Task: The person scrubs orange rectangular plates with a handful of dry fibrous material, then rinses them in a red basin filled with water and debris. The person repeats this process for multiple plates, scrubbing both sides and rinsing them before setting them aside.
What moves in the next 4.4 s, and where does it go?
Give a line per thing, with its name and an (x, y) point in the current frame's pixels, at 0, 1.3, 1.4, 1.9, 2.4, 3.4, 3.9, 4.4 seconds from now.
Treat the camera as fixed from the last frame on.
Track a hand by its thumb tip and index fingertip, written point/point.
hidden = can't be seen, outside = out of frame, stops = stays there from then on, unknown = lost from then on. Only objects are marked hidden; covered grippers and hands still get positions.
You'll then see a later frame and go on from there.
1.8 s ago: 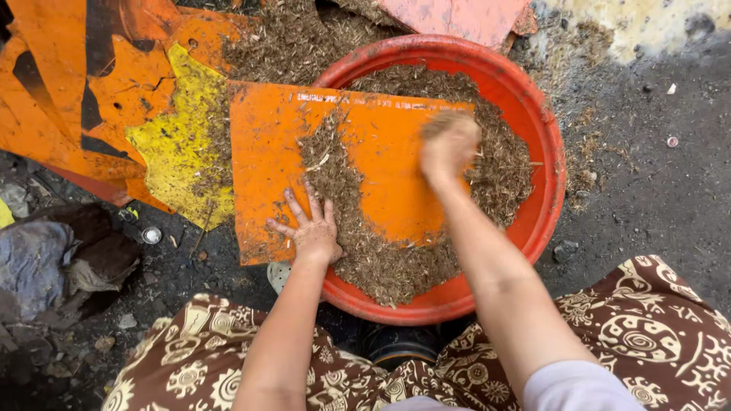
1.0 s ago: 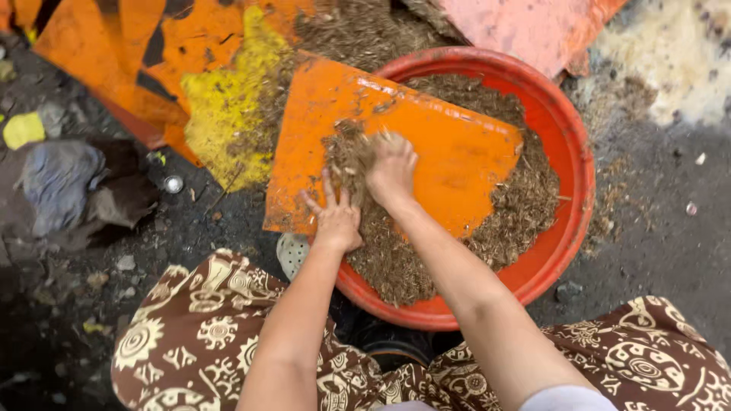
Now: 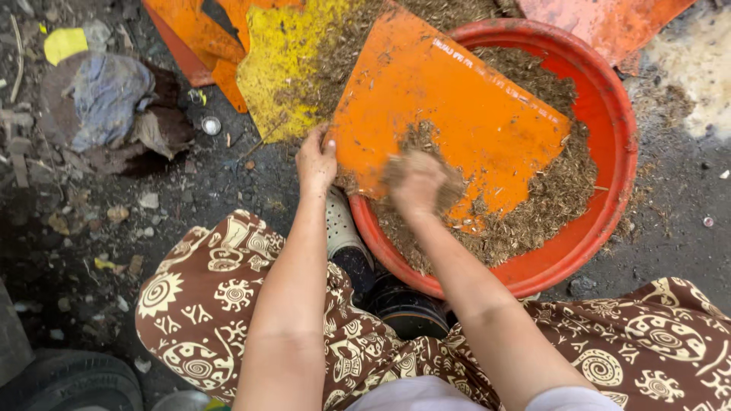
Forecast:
orange rectangular plate: (440, 123) (483, 175) (469, 175) (482, 182) outside (547, 200) (496, 145) (424, 95)
handful of brown fibrous material: (413, 174) (389, 217) (408, 231) hidden hidden hidden hidden (618, 155)
left hand: (332, 141)/(324, 127) (361, 179)/(376, 178) (370, 178)/(374, 173) (382, 182)/(367, 172) outside/(730, 246) (435, 183)/(431, 174) (406, 134)/(405, 126) (337, 106)/(326, 85)
right hand: (397, 171)/(404, 159) (381, 237)/(379, 212) (406, 244)/(407, 226) (500, 275)/(542, 251) (585, 281)/(646, 263) (589, 263)/(581, 241) (588, 235)/(588, 234) (601, 168)/(619, 159)

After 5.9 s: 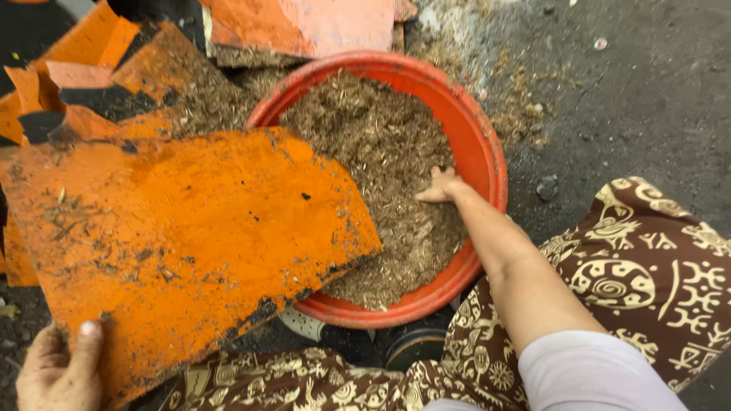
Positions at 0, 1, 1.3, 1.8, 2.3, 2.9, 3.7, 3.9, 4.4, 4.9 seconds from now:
orange rectangular plate: (188, 245) (268, 222) (285, 224) (286, 239) (276, 219) (271, 214) (275, 216) (289, 211) (281, 205) (276, 208)
handful of brown fibrous material: (434, 183) (357, 172) (243, 251) (324, 196) (395, 174) (339, 203) (331, 177) (268, 241) (398, 222) (361, 224)
left hand: (95, 327)/(84, 315) (190, 286)/(177, 264) (199, 282)/(180, 262) (224, 284)/(200, 264) (214, 277)/(196, 257) (208, 271)/(198, 253) (208, 264)/(200, 249) (201, 255)/(204, 243) (213, 257)/(209, 242) (213, 257)/(194, 239)
right hand: (414, 200)/(437, 170) (376, 147)/(344, 146) (240, 252)/(227, 224) (314, 194)/(313, 175) (378, 175)/(379, 161) (357, 199)/(356, 179) (322, 184)/(323, 167) (268, 257)/(263, 221) (386, 226)/(395, 209) (357, 233)/(364, 206)

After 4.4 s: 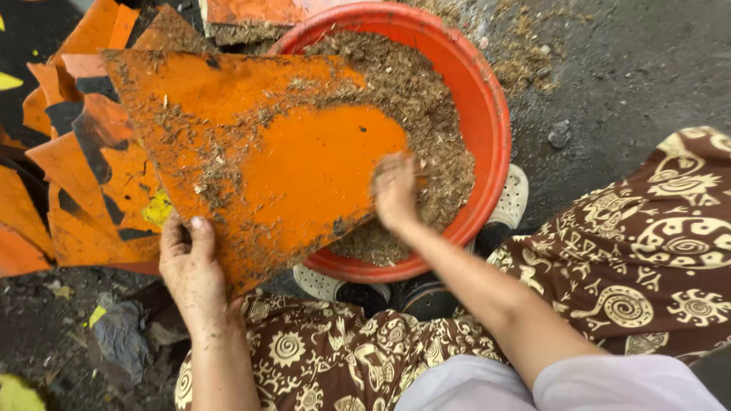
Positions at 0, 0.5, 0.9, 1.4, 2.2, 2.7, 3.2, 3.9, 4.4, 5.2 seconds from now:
handful of brown fibrous material: (391, 174) (351, 177) (304, 215) (359, 217) (376, 205) (415, 181) (230, 120) (331, 78) (247, 53) (420, 121)
left hand: (197, 217)/(192, 204) (198, 219)/(178, 204) (215, 229)/(199, 216) (239, 238)/(221, 226) (215, 225)/(200, 209) (215, 224)/(190, 208) (248, 229)/(190, 204) (236, 236)/(181, 213) (244, 235)/(191, 209) (224, 240)/(173, 219)
right hand: (379, 178)/(386, 161) (347, 186)/(353, 158) (316, 217)/(332, 221) (357, 209)/(366, 213) (375, 199)/(382, 210) (399, 174)/(403, 179) (239, 115)/(227, 95) (321, 85)/(339, 52) (257, 54)/(266, 53) (400, 114)/(403, 88)

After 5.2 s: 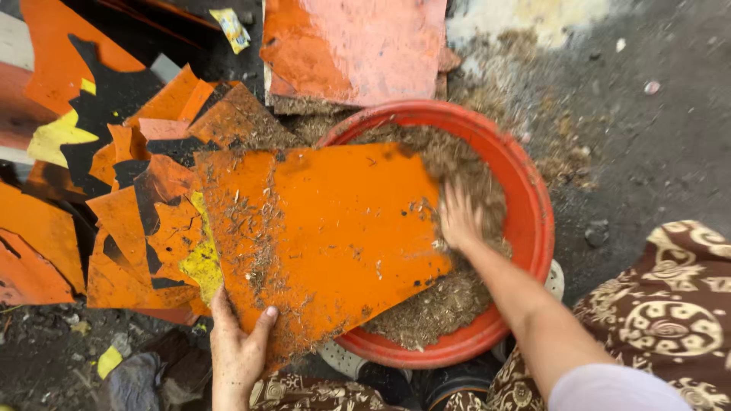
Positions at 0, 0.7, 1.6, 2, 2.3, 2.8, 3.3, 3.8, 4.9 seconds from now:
orange rectangular plate: (320, 240) (308, 274) (299, 303) (307, 315) (302, 336) (298, 331) (306, 331) (315, 312) (330, 285)
handful of brown fibrous material: (457, 205) (439, 242) (252, 338) (256, 310) (211, 212) (264, 173) (242, 167) (239, 254) (305, 214)
left hand: (270, 306)/(227, 278) (264, 333)/(229, 283) (264, 364)/(214, 303) (266, 366)/(214, 309) (264, 383)/(212, 323) (263, 393)/(210, 324) (271, 385)/(224, 321) (274, 367)/(226, 305) (286, 351)/(241, 293)
right hand: (439, 197)/(444, 173) (428, 257)/(435, 230) (251, 334)/(228, 329) (246, 305)/(223, 296) (219, 219)/(193, 205) (271, 174)/(260, 154) (242, 161)/(237, 141) (232, 248)/(210, 224) (311, 219)/(308, 203)

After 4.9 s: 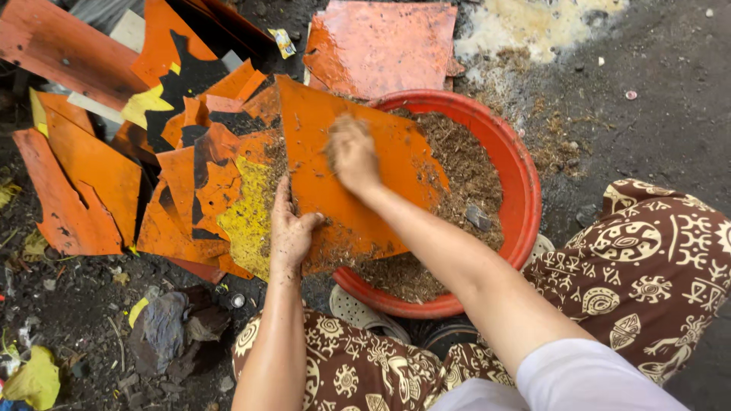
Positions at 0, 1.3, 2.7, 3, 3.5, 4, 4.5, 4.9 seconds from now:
orange rectangular plate: (356, 177) (351, 161) (351, 164) (345, 167) (353, 171) (358, 162) stops
handful of brown fibrous material: (342, 143) (343, 203) (325, 223) (358, 229) (313, 237) (313, 210) (353, 219) (453, 210)
left hand: (317, 219)/(290, 175) (281, 176)/(294, 171) (280, 187)/(287, 162) (279, 193)/(274, 164) (282, 191)/(289, 178) (290, 190)/(293, 178) stops
right hand: (346, 145)/(344, 137) (341, 202)/(333, 177) (324, 235)/(320, 232) (349, 236)/(352, 235) (317, 229)/(326, 230) (316, 231)/(322, 226) (363, 220)/(365, 224) (444, 202)/(445, 206)

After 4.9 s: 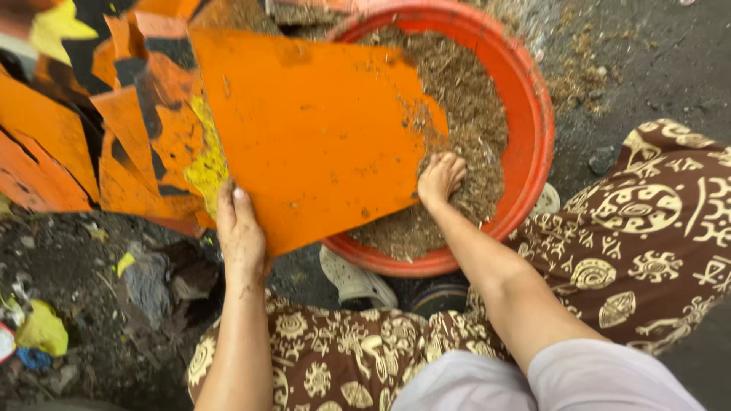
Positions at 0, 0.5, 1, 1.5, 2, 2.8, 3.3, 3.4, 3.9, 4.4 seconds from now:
orange rectangular plate: (318, 135) (317, 150) (336, 137) (315, 134) (320, 135) (307, 142) (307, 143) (307, 140) (306, 150) (324, 159)
left hand: (236, 190)/(232, 172) (277, 202)/(214, 192) (333, 184)/(266, 149) (338, 184)/(280, 144) (337, 183)/(280, 143) (338, 187)/(285, 143) (340, 192)/(284, 148) (346, 188)/(293, 147) (432, 206)/(411, 176) (321, 226)/(319, 225)
right hand: (428, 160)/(430, 164) (416, 145)/(431, 121) (401, 98)/(409, 66) (368, 92)/(375, 61) (295, 110)/(282, 77) (404, 106)/(417, 78) (386, 118)/(397, 85) (416, 124)/(429, 90) (433, 172)/(450, 145) (412, 198)/(418, 174)

